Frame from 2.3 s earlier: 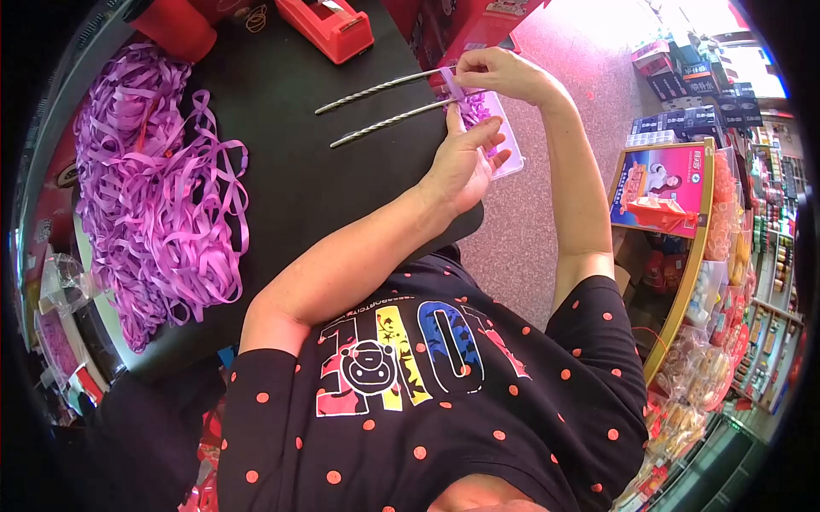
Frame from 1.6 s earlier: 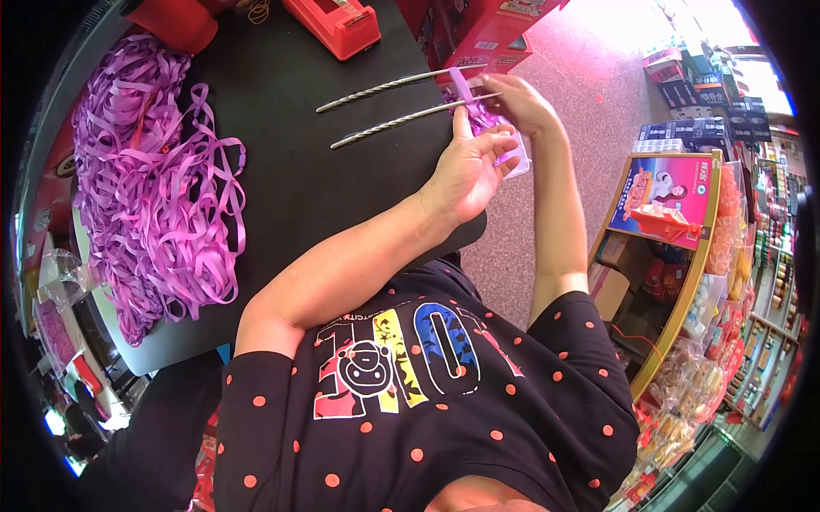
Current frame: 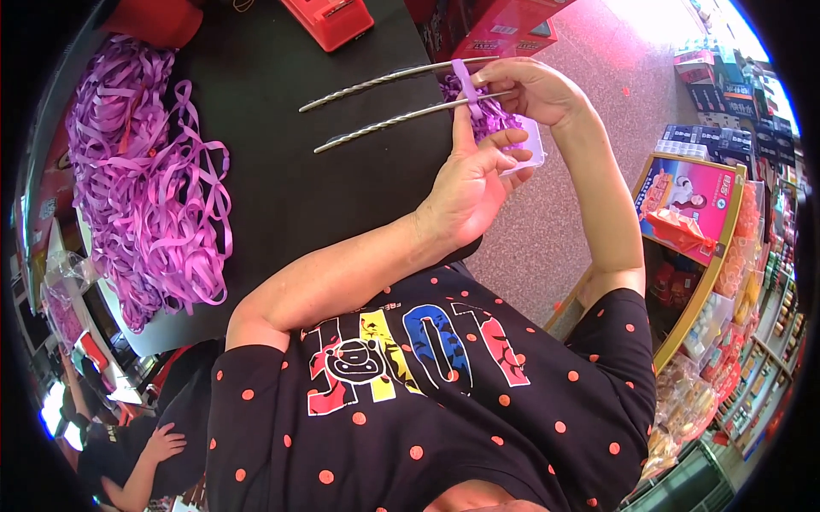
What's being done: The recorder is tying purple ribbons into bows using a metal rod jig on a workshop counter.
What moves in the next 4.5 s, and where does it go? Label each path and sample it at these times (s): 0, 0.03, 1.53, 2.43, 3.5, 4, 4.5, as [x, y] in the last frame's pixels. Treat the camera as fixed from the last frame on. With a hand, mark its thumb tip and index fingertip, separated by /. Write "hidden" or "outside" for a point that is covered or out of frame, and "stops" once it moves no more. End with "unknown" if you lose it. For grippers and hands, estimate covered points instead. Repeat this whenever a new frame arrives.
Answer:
purple ribbon: [466, 84] [466, 86] [469, 88] [468, 78] [484, 74] [536, 75] hidden
left hand: [512, 162]/[483, 95] [512, 163]/[482, 94] [505, 157]/[479, 100] [514, 165]/[487, 89] [528, 177]/[539, 136] [285, 227]/[290, 195] [167, 214]/[165, 199]
right hand: [488, 73]/[479, 79] [487, 71]/[477, 77] [462, 82]/[446, 85] [462, 90]/[484, 93] [487, 52]/[469, 50] [534, 55]/[524, 49] [542, 113]/[538, 102]

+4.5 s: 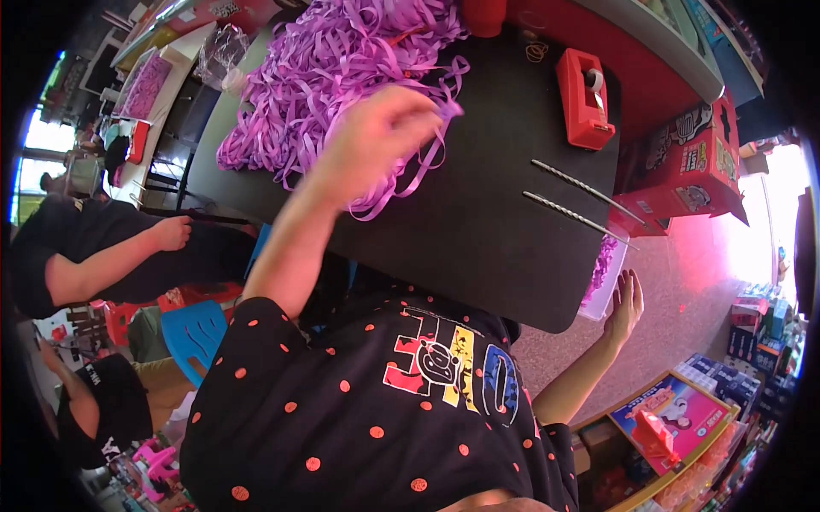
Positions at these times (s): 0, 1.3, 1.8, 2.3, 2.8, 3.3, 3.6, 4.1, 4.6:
purple ribbon: [443, 118] [683, 326] [624, 220] [615, 213] [606, 214] [588, 225] [591, 228] [579, 224] [580, 239]
left hand: [424, 124]/[427, 114] [717, 296]/[710, 296] [636, 185]/[639, 182] [624, 205]/[622, 199] [618, 204]/[615, 195] stops
right hand: [631, 278]/[631, 270] [713, 310]/[708, 301] [631, 227]/[621, 221] [616, 218]/[607, 211] [608, 212]/[606, 204] [562, 255]/[560, 253] [577, 262]/[575, 255] [552, 258]/[551, 257] [540, 291]/[546, 287]

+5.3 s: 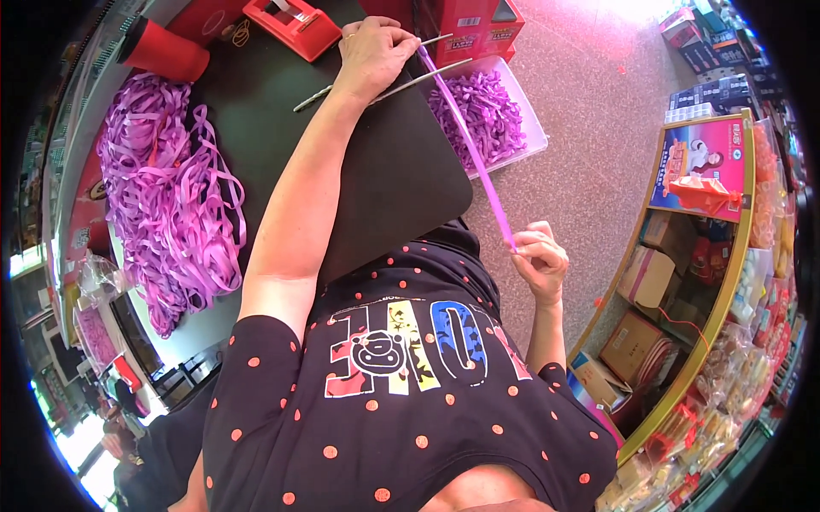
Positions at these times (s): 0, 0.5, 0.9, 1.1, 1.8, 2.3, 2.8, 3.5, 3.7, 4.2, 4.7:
purple ribbon: [469, 143] [479, 151] [467, 30] [409, 8] [442, 76] [461, 106] [462, 97] [419, 37] [428, 48] [435, 69] [433, 66]
left hand: [417, 43]/[409, 39] [431, 51]/[417, 43] [436, 52]/[421, 45] [422, 57]/[421, 47] [412, 59]/[421, 46] [414, 60]/[421, 46] [414, 58]/[420, 44] [415, 61]/[415, 49] [415, 60]/[414, 49] [415, 58]/[414, 40] [439, 104]/[451, 92]
right hand: [507, 255]/[515, 251] [525, 261]/[535, 245] outside outside [409, 17]/[396, 23] [550, 160]/[522, 135] [574, 142]/[521, 106] outside outside [488, 74]/[464, 74] [491, 57]/[469, 65]

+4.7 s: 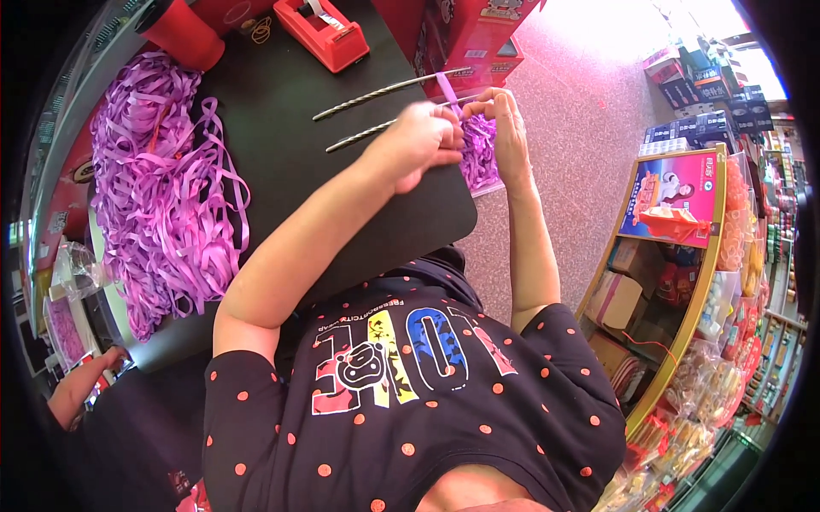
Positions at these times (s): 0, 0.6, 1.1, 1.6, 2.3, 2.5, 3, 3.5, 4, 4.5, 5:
piece of clear tape: hidden hidden hidden [338, 11] [361, 33] [359, 35] [473, 96] [490, 124] [498, 126] [454, 86] [452, 87]
left hand: [453, 132]/[464, 122] [438, 85]/[489, 85] [436, 92]/[481, 90] [437, 89]/[487, 84] [437, 87]/[493, 88] [438, 88]/[489, 91] [471, 106]/[476, 98] [483, 119]/[476, 100] [486, 130]/[470, 100] stops
right hand: [503, 94]/[480, 97] [494, 79]/[477, 86] [367, 7]/[367, 15] [345, 6]/[354, 15] [362, 35]/[368, 42] [364, 38]/[379, 36] [486, 87]/[484, 94] [496, 121]/[496, 125] [507, 125]/[505, 122] [455, 85]/[457, 87] [450, 86]/[461, 87]

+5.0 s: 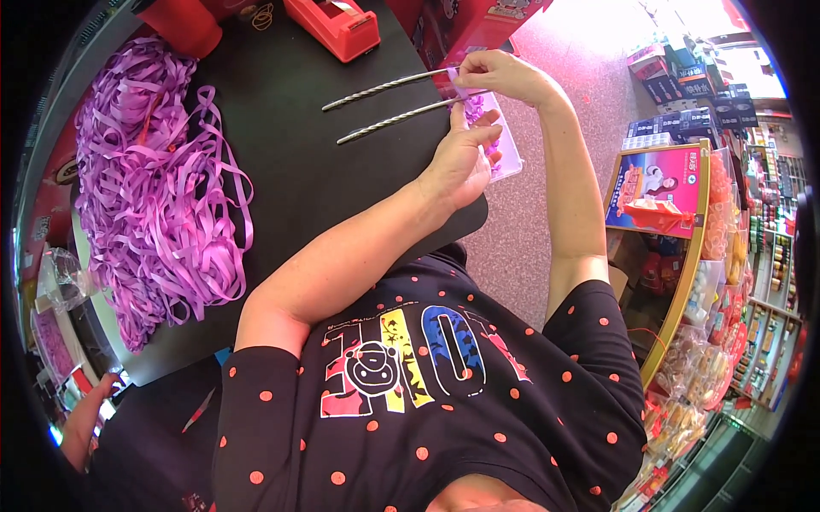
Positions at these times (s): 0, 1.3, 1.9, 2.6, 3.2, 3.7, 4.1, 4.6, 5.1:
left hand: [501, 125]/[479, 94] [498, 131]/[469, 101] [497, 130]/[475, 93] [497, 130]/[480, 98] [497, 130]/[475, 101] [504, 151]/[479, 95] [503, 147]/[477, 96] [499, 147]/[477, 94] [511, 145]/[504, 117]
right hand: [458, 81]/[466, 82] [465, 87]/[447, 85] [476, 75]/[466, 84] [463, 84]/[455, 88] [456, 89]/[444, 87] [447, 97]/[470, 100] [459, 86]/[470, 93] [464, 78]/[461, 88] [464, 72]/[452, 69]

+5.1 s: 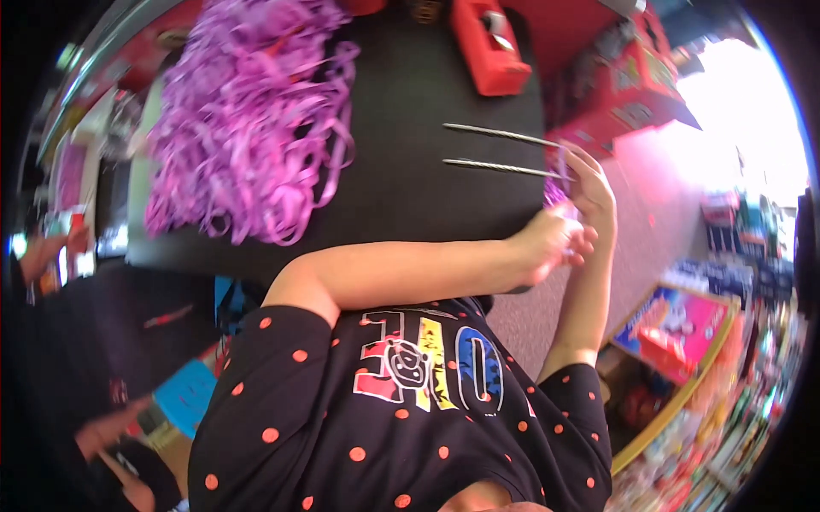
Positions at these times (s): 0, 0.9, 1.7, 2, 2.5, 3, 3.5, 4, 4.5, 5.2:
purple ribbon: hidden [345, 63] [623, 231] [605, 252] [555, 147] [550, 152] [541, 162] [528, 165] [532, 176] [515, 175]
left hand: [580, 235]/[584, 207] [337, 67]/[325, 65] [675, 250]/[666, 231] [646, 202]/[639, 196] [571, 132]/[568, 126] [555, 144]/[553, 135] [547, 143]/[545, 135] stops
right hand: [568, 151]/[559, 143] [567, 214]/[569, 208] [679, 242]/[688, 206] [649, 215]/[650, 202] [568, 157]/[560, 151] [557, 154]/[552, 151] [543, 151]/[534, 140] [518, 192]/[519, 191] [547, 214]/[544, 211] [505, 211]/[503, 213]

